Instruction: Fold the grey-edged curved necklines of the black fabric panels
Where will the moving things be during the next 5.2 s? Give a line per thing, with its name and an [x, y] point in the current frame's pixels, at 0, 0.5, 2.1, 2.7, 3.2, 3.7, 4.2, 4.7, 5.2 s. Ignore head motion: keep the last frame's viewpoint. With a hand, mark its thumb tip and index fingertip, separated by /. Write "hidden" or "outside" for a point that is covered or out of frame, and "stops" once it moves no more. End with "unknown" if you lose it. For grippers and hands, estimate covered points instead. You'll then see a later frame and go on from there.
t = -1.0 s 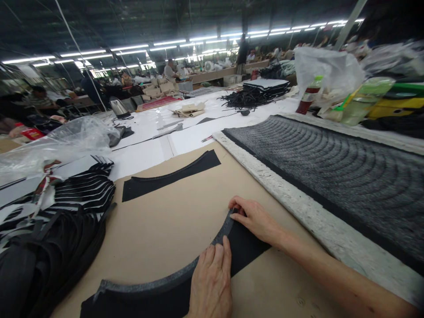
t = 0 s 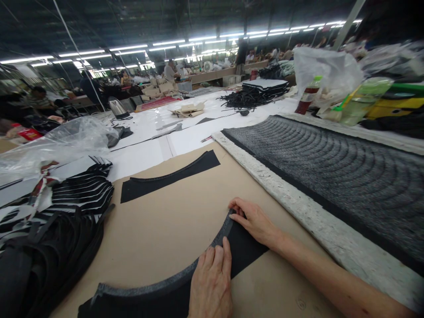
black fabric panel with grey-edged curved neckline: [179, 294] [179, 296] [173, 308] [176, 300] [172, 303] [170, 305] [168, 307] [169, 308] [166, 311]
left hand: [218, 273]/[226, 240] [218, 274]/[227, 241] [99, 304]/[117, 278] [94, 308]/[97, 303] [90, 306]/[97, 308] [85, 315]/[95, 312] outside/[87, 316] outside/[87, 315] outside/[81, 317]
right hand: [233, 215]/[231, 212] [237, 214]/[232, 210] [201, 256]/[196, 239] [114, 308]/[111, 305] [117, 305]/[104, 310] [124, 309]/[107, 304] [124, 312]/[107, 306] [121, 312]/[102, 304] [105, 309]/[91, 301]

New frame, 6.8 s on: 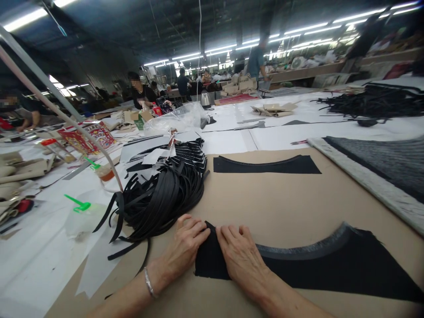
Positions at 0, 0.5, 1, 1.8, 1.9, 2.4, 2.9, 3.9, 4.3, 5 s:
left hand: [201, 234]/[213, 233] [201, 237]/[213, 232] [195, 237]/[210, 233] [193, 239]/[205, 233] [194, 239]/[205, 233] [193, 241]/[205, 234] [193, 243]/[207, 236] [233, 247]/[245, 249] [238, 248]/[253, 255] [243, 256]/[260, 251]
right hand: [228, 244]/[217, 233] [223, 241]/[213, 231] [221, 242]/[209, 225] [220, 238]/[207, 223] [219, 238]/[207, 224] [217, 240]/[203, 223] [221, 232]/[204, 223] [261, 258]/[257, 252] [271, 258]/[260, 255] [283, 259]/[273, 261]

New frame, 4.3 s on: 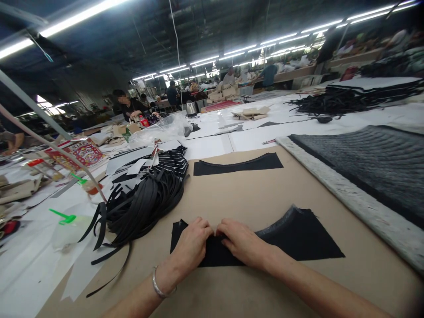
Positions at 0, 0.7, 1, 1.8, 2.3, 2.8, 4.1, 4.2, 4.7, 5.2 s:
black fabric panel with grey-edged curved neckline: [242, 250] [245, 249] [246, 248] [248, 251] [247, 251] [247, 252] [251, 251] stops
left hand: [202, 236]/[214, 241] [206, 242]/[221, 236] [215, 242]/[226, 236] [221, 244]/[230, 239] [223, 241]/[234, 246] [223, 250]/[237, 240] [232, 251]/[253, 239] [234, 250]/[254, 241] [244, 249]/[262, 236] [253, 254]/[270, 245]
right hand: [227, 240]/[219, 240] [236, 239]/[229, 243] [237, 242]/[233, 239] [242, 245]/[240, 239] [248, 243]/[244, 243] [257, 242]/[256, 246] [276, 238]/[273, 243] [277, 238]/[274, 244] [281, 237]/[274, 239] [282, 241]/[281, 235]

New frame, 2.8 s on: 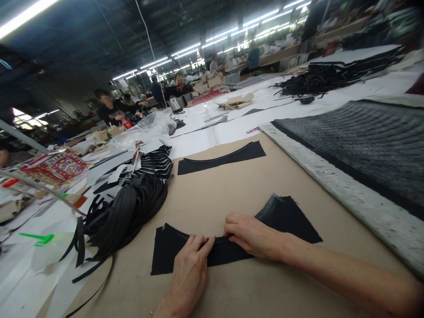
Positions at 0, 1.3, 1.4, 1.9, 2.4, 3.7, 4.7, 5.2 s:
black fabric panel with grey-edged curved neckline: [224, 249] [227, 248] [227, 248] [226, 247] [226, 247] [232, 259] [235, 261] [235, 261]
left hand: [201, 251]/[215, 238] [209, 250]/[230, 235] [211, 249]/[231, 237] [221, 247]/[238, 230] [228, 251]/[246, 239] [247, 266]/[263, 242] [263, 243]/[279, 233] [267, 253]/[279, 233]
right hand: [233, 238]/[231, 243] [250, 232]/[248, 238] [252, 232]/[249, 238] [255, 230]/[249, 233] [257, 234]/[256, 228] [277, 237]/[275, 239] [286, 236]/[280, 232] [293, 230]/[290, 231]

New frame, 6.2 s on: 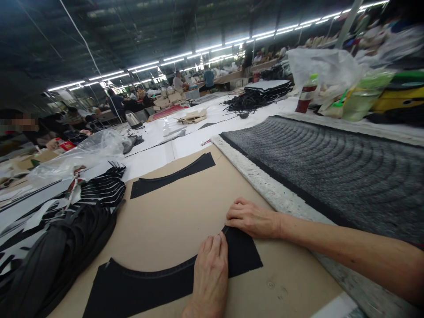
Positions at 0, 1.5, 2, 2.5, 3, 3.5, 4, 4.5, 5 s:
black fabric panel with grey-edged curved neckline: [176, 283] [168, 286] [168, 286] [170, 285] [165, 286] [159, 288] [165, 287] stops
left hand: [212, 256]/[223, 235] [214, 258]/[222, 234] [215, 258]/[220, 235] [153, 277]/[167, 262] [154, 303]/[168, 271] [108, 302]/[127, 276] [105, 311]/[127, 277] [108, 314]/[129, 277] [105, 315]/[128, 279]
right hand: [234, 225]/[228, 226] [241, 235]/[227, 220] [245, 235]/[222, 220] [228, 245]/[208, 231] [198, 276]/[173, 269] [190, 278]/[163, 271] [154, 292]/[133, 283] [149, 291]/[133, 282] [145, 291]/[129, 281]

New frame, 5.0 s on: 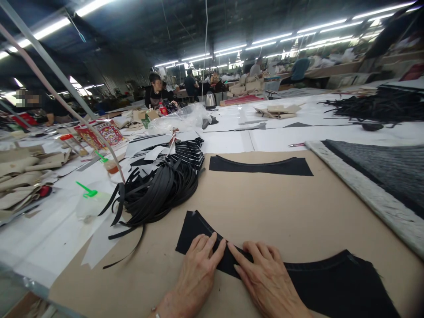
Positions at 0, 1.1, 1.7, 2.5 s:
black fabric panel with grey-edged curved neckline: [272, 276] [277, 279] [277, 278] [287, 280]
left hand: [207, 256]/[226, 241] [201, 240]/[212, 225] [203, 241]/[209, 223] [198, 229]/[189, 213]
right hand: [240, 262]/[229, 244] [242, 263]/[229, 245] [243, 273]/[233, 248] [368, 277]/[345, 247]

